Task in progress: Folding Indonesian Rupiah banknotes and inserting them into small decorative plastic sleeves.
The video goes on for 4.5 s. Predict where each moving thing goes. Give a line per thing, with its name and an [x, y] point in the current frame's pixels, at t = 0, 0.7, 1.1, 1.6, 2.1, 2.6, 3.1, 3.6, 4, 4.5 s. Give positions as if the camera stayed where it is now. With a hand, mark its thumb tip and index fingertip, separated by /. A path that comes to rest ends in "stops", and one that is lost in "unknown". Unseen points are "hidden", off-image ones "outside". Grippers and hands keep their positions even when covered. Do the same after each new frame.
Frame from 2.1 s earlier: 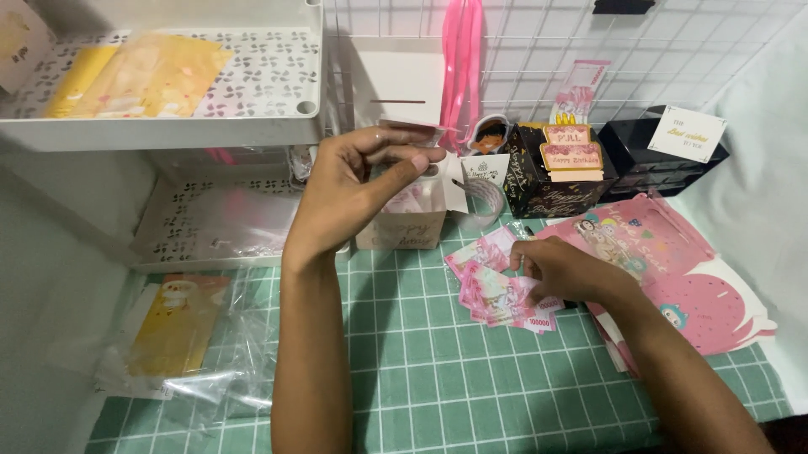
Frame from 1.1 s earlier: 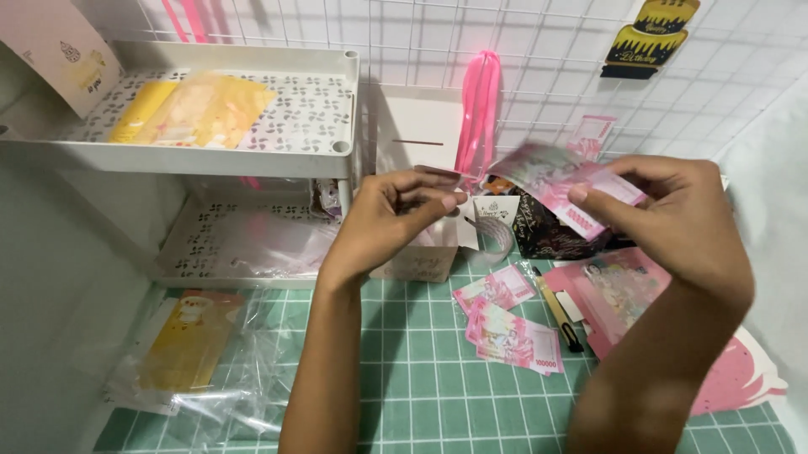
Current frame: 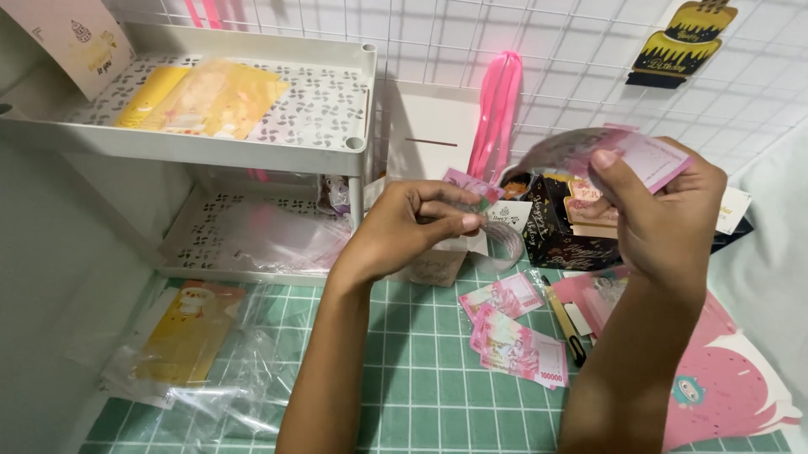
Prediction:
pink Rupiah banknote: [598, 154] [515, 188] [515, 221] [510, 220] [484, 205] [470, 208] [459, 213] [457, 218] [450, 224] [444, 230]
strip of clear plastic sleeves: [470, 195] [472, 204] [470, 218] [470, 225] [460, 215] [451, 216] [451, 209] stops
left hand: [479, 224]/[485, 209] [482, 229]/[466, 237] [480, 253]/[485, 245] [492, 249]/[501, 252] [432, 167]/[446, 228] [427, 158]/[424, 218] [417, 150]/[490, 188] [420, 150]/[490, 193] [417, 151]/[490, 175] [410, 151]/[487, 170]
right hand: [601, 149]/[607, 165] [527, 185]/[536, 176] [535, 212]/[535, 203] [538, 212]/[547, 179] [505, 187]/[532, 167] [498, 184]/[509, 174] [481, 185]/[488, 169] [483, 182]/[482, 174] [477, 184]/[476, 178] [462, 196]/[475, 184]

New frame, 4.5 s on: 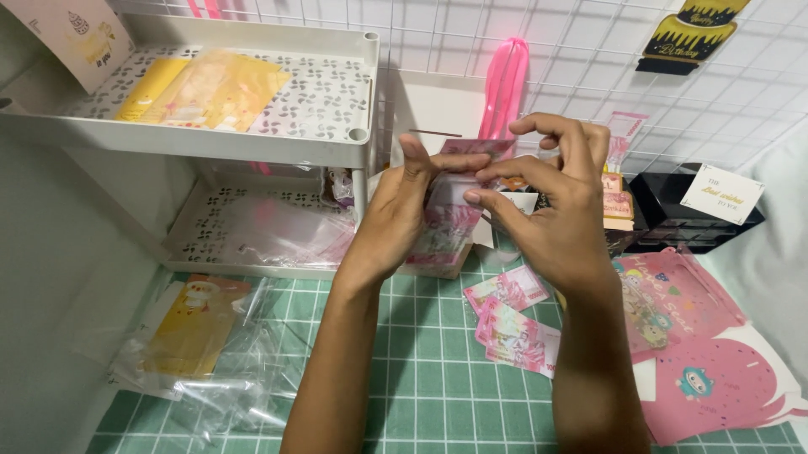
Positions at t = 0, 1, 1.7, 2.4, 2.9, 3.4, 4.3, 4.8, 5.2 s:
pink Rupiah banknote: [446, 223] [446, 227] [448, 227] [440, 232] [440, 233] [445, 229] [466, 183] [451, 179] [441, 170]
strip of clear plastic sleeves: [452, 202] [454, 204] [453, 201] [438, 208] [438, 207] [443, 204] [461, 196] [451, 190] [447, 186]
left hand: [410, 143]/[490, 162] [414, 143]/[493, 164] [443, 149]/[483, 154] [575, 311]/[596, 349] unknown
right hand: [464, 189]/[478, 176] [462, 196]/[484, 188] [478, 198]/[536, 158] [470, 216]/[463, 197] [468, 216]/[461, 197] [473, 212]/[466, 192] [497, 174]/[500, 140] [481, 166]/[482, 151] [481, 210]/[485, 170]

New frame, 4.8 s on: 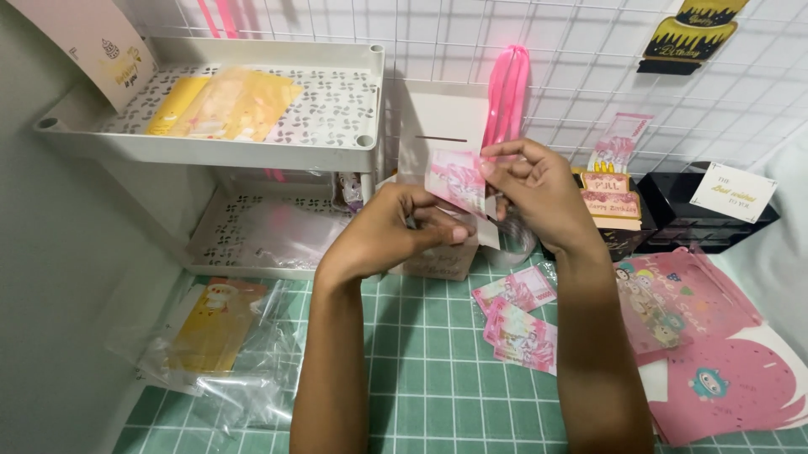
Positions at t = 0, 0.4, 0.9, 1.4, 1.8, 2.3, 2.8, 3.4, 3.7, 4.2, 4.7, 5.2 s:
pink Rupiah banknote: [529, 339] [529, 339] [529, 339] [529, 339] [533, 339] [539, 328] [569, 153] [569, 153] [581, 153] [592, 142] [587, 128] [609, 125]
strip of clear plastic sleeves: [457, 192] [452, 187] [444, 186] [443, 184] [446, 185] [446, 184] [445, 178] [462, 151] [459, 165] [453, 164] [482, 165] [489, 171]
left hand: [469, 241]/[473, 221] [466, 223]/[471, 200] [458, 203]/[468, 192] [458, 208]/[471, 192] [462, 216]/[474, 190] [461, 218]/[472, 190] [460, 206]/[473, 194] [471, 181]/[485, 166] [467, 195]/[478, 184] [463, 184]/[471, 189] [491, 185]/[504, 180] [499, 195]/[512, 188]
right hand: [486, 168]/[487, 153] [486, 210]/[489, 172] [538, 158]/[555, 142] [550, 278]/[534, 270] [550, 359]/[547, 320] [553, 332]/[550, 310] [585, 166]/[587, 149] [577, 149]/[576, 151] [591, 148]/[590, 147] [604, 145]/[604, 147] [605, 127]/[600, 130] [606, 127]/[620, 124]

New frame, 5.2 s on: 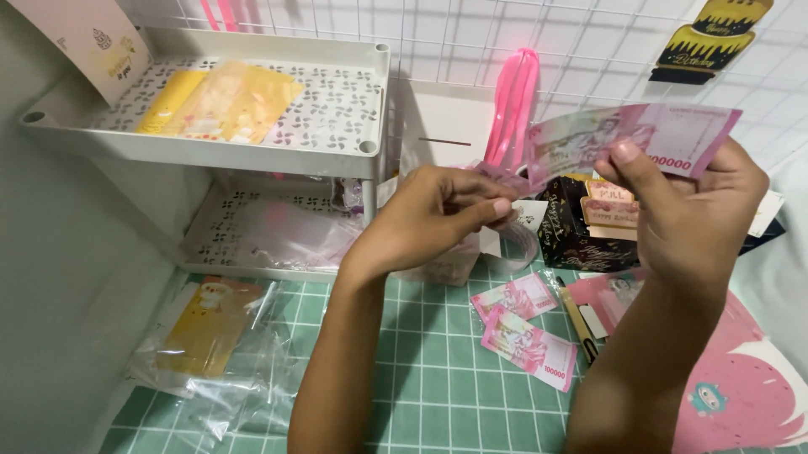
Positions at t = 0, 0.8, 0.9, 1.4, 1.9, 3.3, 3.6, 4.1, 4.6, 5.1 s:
pink Rupiah banknote: [629, 144] [641, 156] [650, 150] [611, 155] [561, 171] [510, 213] [492, 221] [480, 222] [478, 220] [471, 227]
strip of clear plastic sleeves: [499, 184] [497, 179] [486, 179] [500, 190] [487, 192] [481, 213] [480, 216] [477, 213] stops
left hand: [509, 210]/[522, 203] [499, 211]/[511, 201] [497, 211]/[513, 200] [522, 224]/[527, 212] [513, 224]/[474, 240] [475, 142]/[450, 202] [469, 138]/[448, 202] [454, 130]/[444, 193] [454, 128]/[463, 202] [461, 131]/[519, 172]
right hand: [622, 143]/[637, 140] [641, 148]/[650, 142] [637, 151]/[655, 137] [606, 152]/[623, 155] [553, 170]/[566, 161] [533, 176]/[545, 151] [527, 177]/[534, 155] [502, 182]/[510, 166] [490, 192]/[498, 167] [490, 201]/[495, 174]

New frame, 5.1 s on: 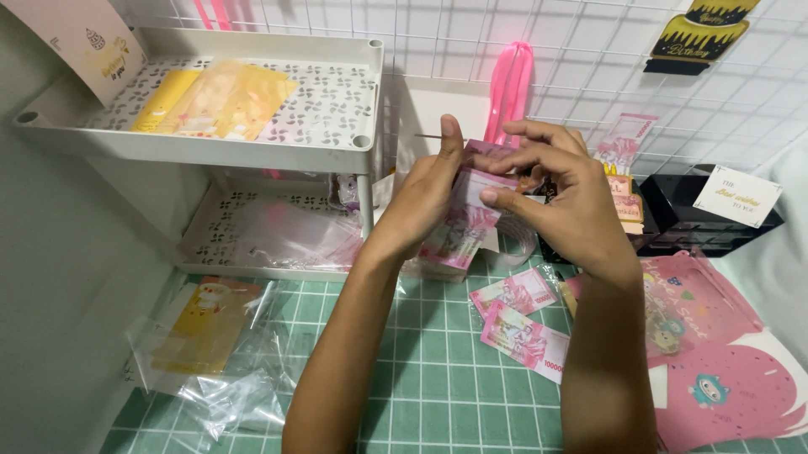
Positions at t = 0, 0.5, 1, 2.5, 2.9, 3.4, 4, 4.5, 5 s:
pink Rupiah banknote: [463, 221] [461, 224] [458, 230] [479, 174] [478, 153] [479, 147] [475, 160] [477, 159] [479, 204]
strip of clear plastic sleeves: [467, 204] [466, 205] [464, 208] [475, 187] [471, 174] [472, 167] [478, 172] [477, 169] [478, 213]
left hand: [452, 123]/[513, 166] [449, 123]/[512, 165] [449, 122]/[514, 170] [485, 194]/[487, 200] [475, 220]/[476, 190] [477, 231]/[483, 195] [498, 190]/[505, 172] [493, 200]/[501, 181] [483, 241]/[500, 230]
right hand: [483, 195]/[488, 168] [487, 191]/[495, 173] [481, 199]/[495, 187] [507, 166]/[513, 157] [511, 155]/[530, 122] [510, 146]/[530, 116] [539, 140]/[540, 129] [512, 261]/[509, 276] outside/[393, 385]

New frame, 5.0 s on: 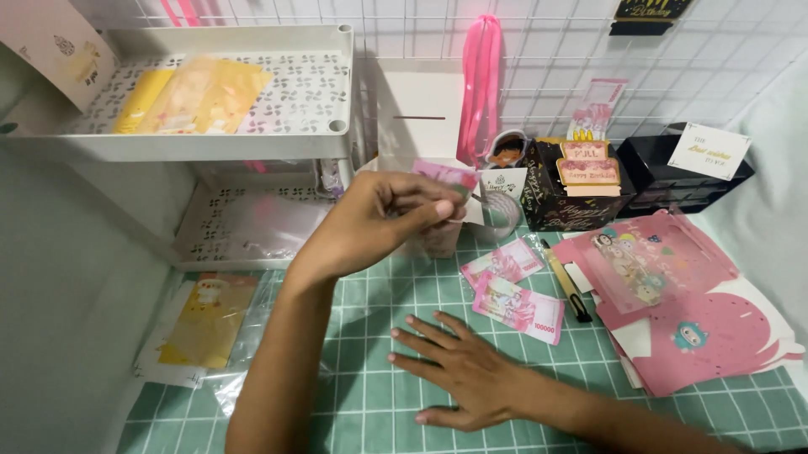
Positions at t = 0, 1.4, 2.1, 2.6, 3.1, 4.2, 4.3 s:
pink Rupiah banknote: [446, 175] [474, 148] [463, 146] hidden hidden hidden hidden
pink Rupiah banknote: [519, 308] [520, 306] [554, 244] [543, 191] [518, 165] [505, 183] [503, 188]
strip of clear plastic sleeves: [446, 184] [474, 158] [463, 156] [455, 156] [449, 166] [455, 209] [454, 211]
left hand: [451, 209]/[468, 199] [489, 170]/[497, 165] [476, 175]/[485, 165] [464, 188]/[477, 176] [461, 194]/[468, 191] [471, 238]/[447, 242] [469, 238]/[457, 242]
right hand: [416, 420]/[387, 357] [514, 309]/[516, 283] [548, 227]/[534, 224] [542, 162]/[536, 166] [507, 139]/[496, 134] [485, 178]/[483, 160] [481, 186]/[480, 175]

